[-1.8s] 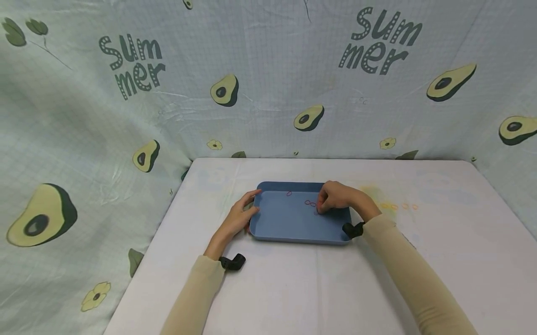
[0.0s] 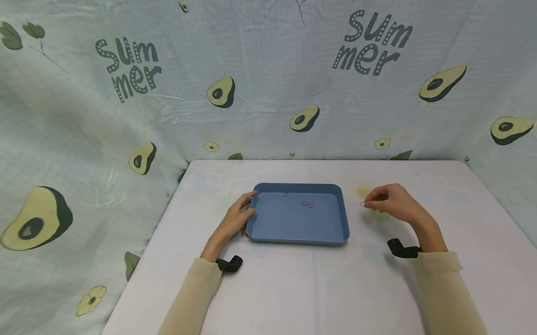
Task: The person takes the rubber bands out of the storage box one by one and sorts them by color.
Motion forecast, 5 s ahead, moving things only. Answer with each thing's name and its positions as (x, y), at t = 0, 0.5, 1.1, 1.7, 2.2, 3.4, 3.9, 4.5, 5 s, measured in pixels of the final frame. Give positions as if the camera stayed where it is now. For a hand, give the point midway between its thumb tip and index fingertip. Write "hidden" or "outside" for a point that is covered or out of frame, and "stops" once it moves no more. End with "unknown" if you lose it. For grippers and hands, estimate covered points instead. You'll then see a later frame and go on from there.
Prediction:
small red rubber band: (362, 205) (371, 212) stops
right hand: (362, 205) (370, 212) (371, 214) (371, 214) (370, 215) (369, 214) (369, 213) stops

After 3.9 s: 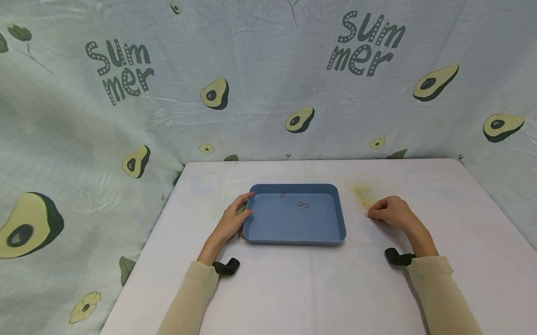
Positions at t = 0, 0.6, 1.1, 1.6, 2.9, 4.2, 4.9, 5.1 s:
right hand: (365, 214) (365, 213) (365, 211) (363, 206) (322, 184) (303, 207) stops

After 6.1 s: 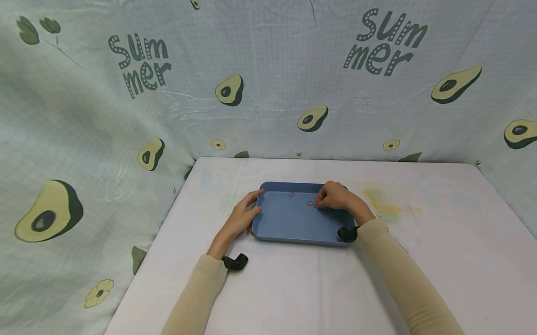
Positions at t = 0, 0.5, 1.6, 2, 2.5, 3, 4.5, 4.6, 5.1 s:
small red rubber band: (316, 206) (317, 204) (359, 205) (379, 214) (389, 221) stops
right hand: (314, 206) (315, 203) (356, 205) (376, 212) (386, 218) stops

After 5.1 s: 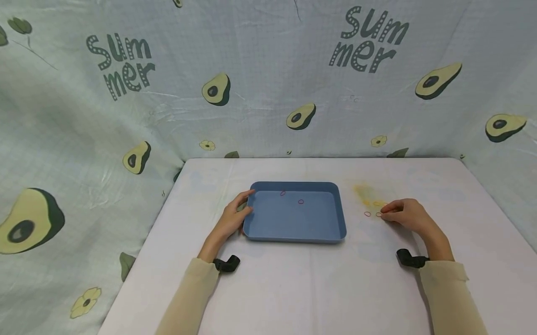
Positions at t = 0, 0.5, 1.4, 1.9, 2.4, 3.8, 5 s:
right hand: (376, 214) (377, 208) (347, 198) (323, 189) (305, 192) (299, 203) (298, 204)

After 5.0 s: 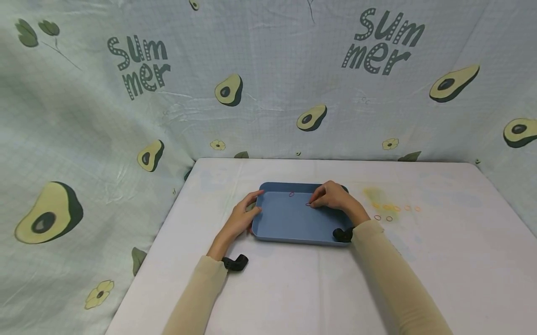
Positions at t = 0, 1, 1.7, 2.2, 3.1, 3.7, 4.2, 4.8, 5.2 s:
small red rubber band: (309, 205) (309, 204) (319, 196) (333, 194) (374, 205) (391, 213) (400, 218) stops
right hand: (307, 204) (309, 204) (316, 196) (331, 194) (373, 206) (390, 215) (398, 219) stops

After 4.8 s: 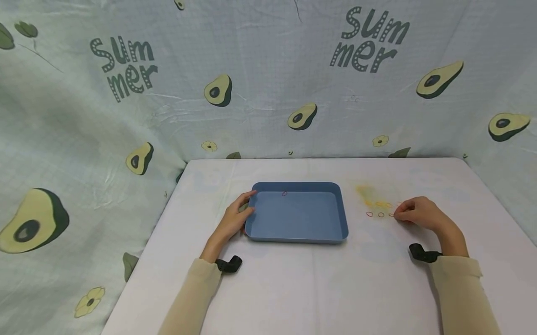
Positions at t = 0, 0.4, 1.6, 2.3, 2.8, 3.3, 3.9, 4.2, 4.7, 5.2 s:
right hand: (391, 217) (390, 215) (388, 213) (388, 205) (384, 203) (380, 201) (366, 201) (355, 198) (340, 191) (325, 191)

